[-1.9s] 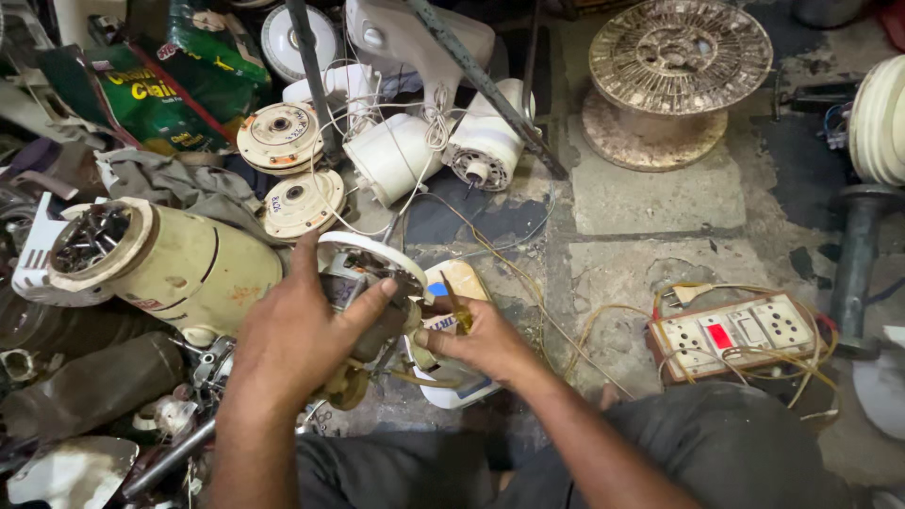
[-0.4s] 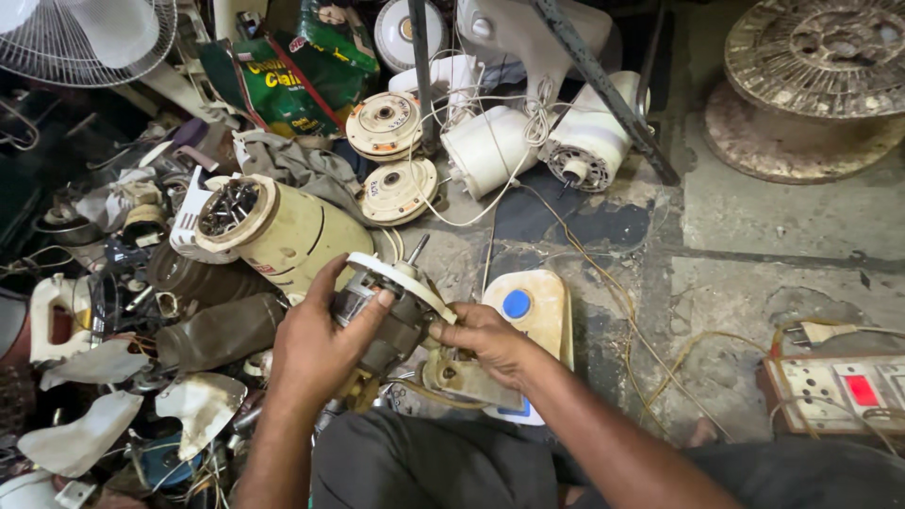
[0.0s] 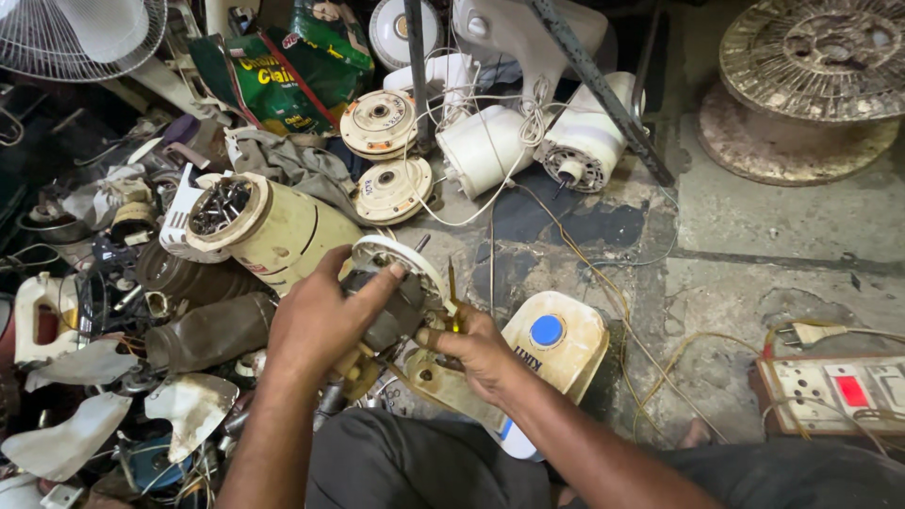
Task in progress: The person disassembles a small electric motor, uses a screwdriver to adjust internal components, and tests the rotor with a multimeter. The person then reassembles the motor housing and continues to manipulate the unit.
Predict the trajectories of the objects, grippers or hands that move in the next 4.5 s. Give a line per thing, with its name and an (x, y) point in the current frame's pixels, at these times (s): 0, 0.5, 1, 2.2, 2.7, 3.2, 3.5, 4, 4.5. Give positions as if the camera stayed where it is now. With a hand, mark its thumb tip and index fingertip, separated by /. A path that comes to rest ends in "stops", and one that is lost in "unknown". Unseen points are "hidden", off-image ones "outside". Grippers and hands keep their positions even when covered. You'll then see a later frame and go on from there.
table fan body with exposed motor and white base: (389, 308) (426, 306) (434, 315) (424, 300) (417, 297) stops
yellow-handled screwdriver: (455, 308) (490, 321) (471, 362) (469, 341) (462, 338) (467, 345) stops
left hand: (398, 274)/(344, 249) (444, 283)/(385, 235) (454, 291)/(386, 244) (422, 361)/(416, 346) (427, 376)/(424, 363) (402, 392)/(389, 362) (403, 391)/(386, 355) (396, 387)/(400, 361) (419, 389)/(422, 385)
right hand: (421, 337)/(419, 307) (468, 341)/(472, 319) (465, 373)/(478, 309) (468, 353)/(479, 310) (464, 352)/(477, 301) (456, 354)/(465, 308) (463, 357)/(473, 306) (447, 360)/(469, 307) (440, 366)/(467, 307)

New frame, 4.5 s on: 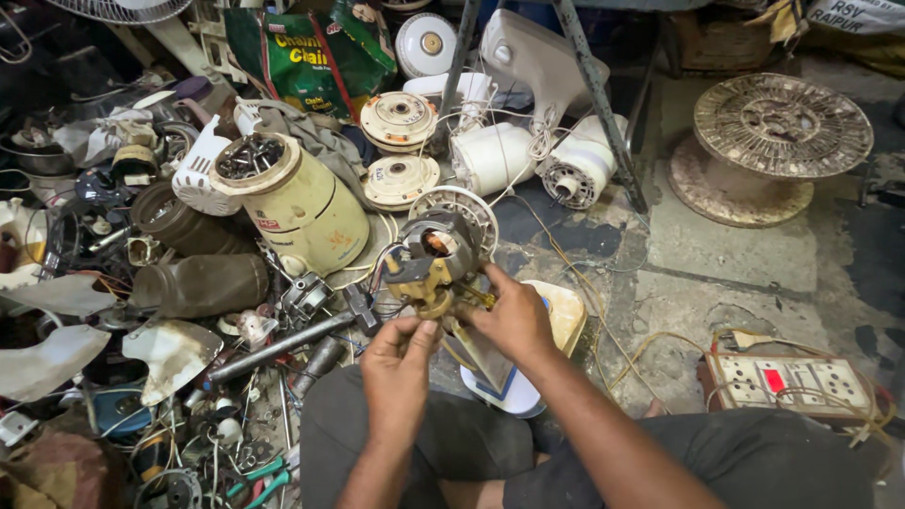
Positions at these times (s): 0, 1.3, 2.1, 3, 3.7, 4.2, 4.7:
table fan body with exposed motor and white base: (438, 247) (484, 281) (487, 271) stops
yellow-handled screwdriver: (478, 296) hidden (767, 318) (759, 352) (726, 367) (735, 355) (639, 258)
left hand: (430, 325)/(431, 323) (462, 335)/(449, 287) (363, 383)/(355, 363) (387, 397)/(381, 388) (399, 382)/(395, 372) (397, 388)/(391, 377) (468, 367)/(477, 346)
right hand: (449, 309)/(476, 264) (514, 323)/(512, 289) (788, 350)/(783, 330) (792, 367)/(768, 356) (746, 380)/(725, 358) (748, 381)/(739, 357) (623, 283)/(632, 248)

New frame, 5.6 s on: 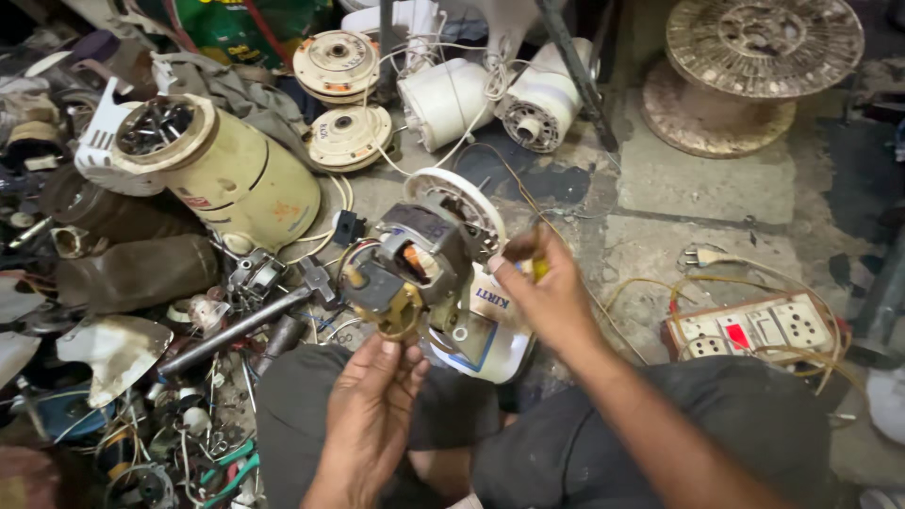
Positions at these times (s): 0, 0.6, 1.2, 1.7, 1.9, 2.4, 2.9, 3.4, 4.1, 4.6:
table fan body with exposed motor and white base: (421, 254) (437, 246) (438, 249) (435, 251) (428, 247) (432, 248) (451, 246) (464, 238) (471, 232) (478, 238)
yellow-handled screwdriver: (539, 262) (520, 212) (522, 240) (490, 302) (485, 290) (485, 287) hidden hidden (500, 282) (514, 286)
left hand: (388, 347)/(397, 333) (467, 333)/(486, 315) (427, 331)/(433, 324) (410, 334)/(420, 324) (413, 340)/(424, 326) (434, 345)/(435, 329) (446, 358)/(433, 299) (470, 327)/(450, 275) (503, 317)/(487, 255) (483, 324)/(469, 265)
right hand: (493, 259)/(505, 244) (491, 213)/(498, 199) (497, 228)/(508, 224) (453, 308)/(475, 250) (462, 294)/(469, 244) (466, 291)/(469, 245) (463, 288)/(472, 250) (464, 285)/(469, 244) (465, 306)/(468, 245) (484, 298)/(495, 280)

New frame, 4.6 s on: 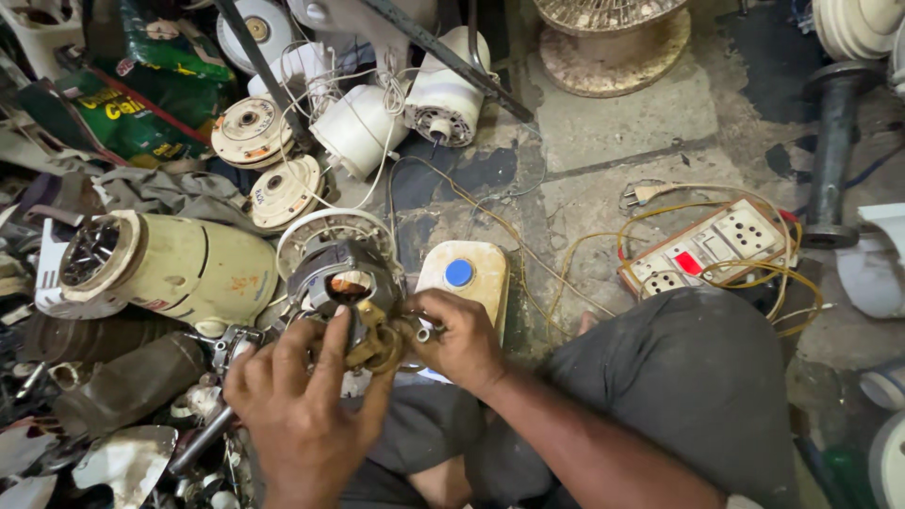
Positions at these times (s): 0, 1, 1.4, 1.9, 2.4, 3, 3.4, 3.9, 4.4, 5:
table fan body with exposed motor and white base: (344, 283) (341, 266) (339, 264) (330, 280) (360, 292) (313, 317) (308, 301) (323, 290) (334, 287) (351, 283)
yellow-handled screwdriver: (432, 303) (455, 303) (459, 303) (462, 278) (466, 274) (409, 350) (412, 357) (426, 333) (420, 322) (419, 307)
left hand: (383, 359)/(341, 312) (434, 310)/(387, 257) (432, 297)/(386, 252) (416, 292)/(407, 240) (387, 288)/(382, 268) (292, 418)/(265, 409) (285, 391)/(280, 377) (393, 361)/(369, 352) (378, 327)/(370, 301) (394, 314)/(384, 300)
right hand: (400, 327)/(405, 306) (432, 305)/(417, 288) (441, 308)/(420, 292) (436, 288)/(427, 281) (439, 290)/(430, 279) (402, 355)/(394, 343) (391, 359)/(385, 339) (401, 330)/(398, 313) (396, 322)/(395, 302) (401, 310)/(398, 290)

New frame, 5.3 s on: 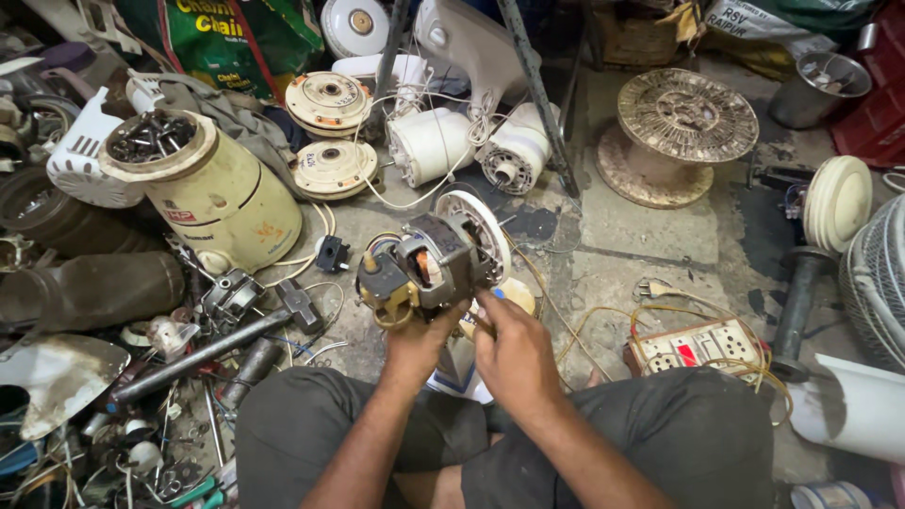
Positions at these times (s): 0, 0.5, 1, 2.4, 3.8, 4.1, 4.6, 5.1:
table fan body with exposed motor and white base: (438, 262) (450, 261) (437, 262) (439, 263) (435, 261) (390, 241) (371, 220) (391, 223)
yellow-handled screwdriver: (484, 324) (496, 297) (508, 318) (508, 355) (534, 337) (523, 298) (509, 313) (459, 292)
left hand: (462, 308)/(455, 291) (464, 311)/(452, 292) (461, 306)/(455, 287) (468, 314)/(462, 295) (473, 315)/(464, 293) (429, 277)/(409, 261) (404, 262)/(412, 259) (418, 263)/(420, 262)
right hand: (487, 325)/(483, 290) (498, 308)/(492, 286) (493, 328)/(497, 297) (501, 361)/(502, 337) (536, 341)/(536, 325) (530, 313)/(530, 296) (503, 318)/(504, 306) (437, 292)/(445, 293)

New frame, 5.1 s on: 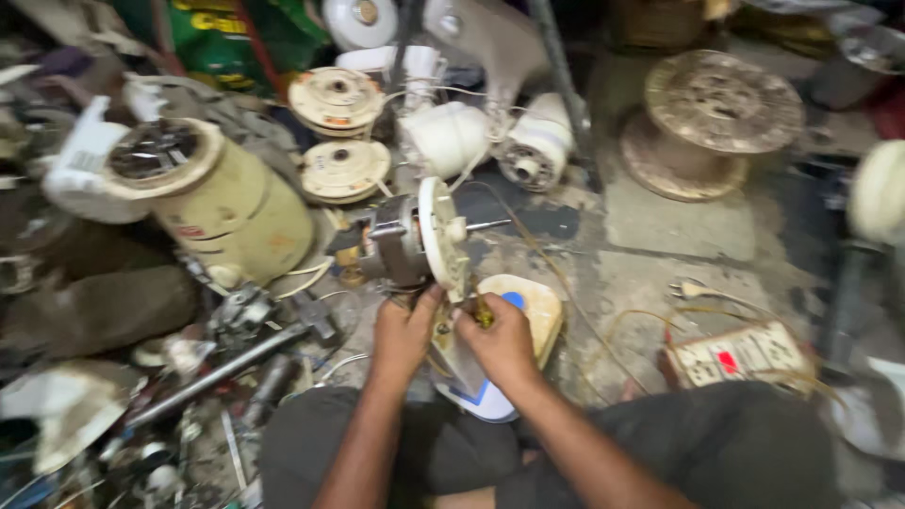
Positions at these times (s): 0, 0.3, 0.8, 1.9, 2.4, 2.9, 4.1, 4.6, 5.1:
table fan body with exposed motor and white base: (406, 242) (434, 255) (471, 278) (477, 270) hidden hidden hidden hidden (404, 252)
yellow-handled screwdriver: (481, 311) (499, 315) hidden (584, 361) stops
left hand: (437, 287)/(439, 283) (469, 314)/(465, 308) (498, 331)/(491, 308) (493, 322)/(484, 305) (714, 175)/(694, 155) unknown
right hand: (458, 315)/(466, 313) (480, 328)/(483, 321) (597, 332)/(606, 330) (522, 314)/(542, 254) (737, 268)/(787, 178) (651, 205)/(690, 129) (492, 434)/(505, 367) outside (706, 500)/(714, 479)

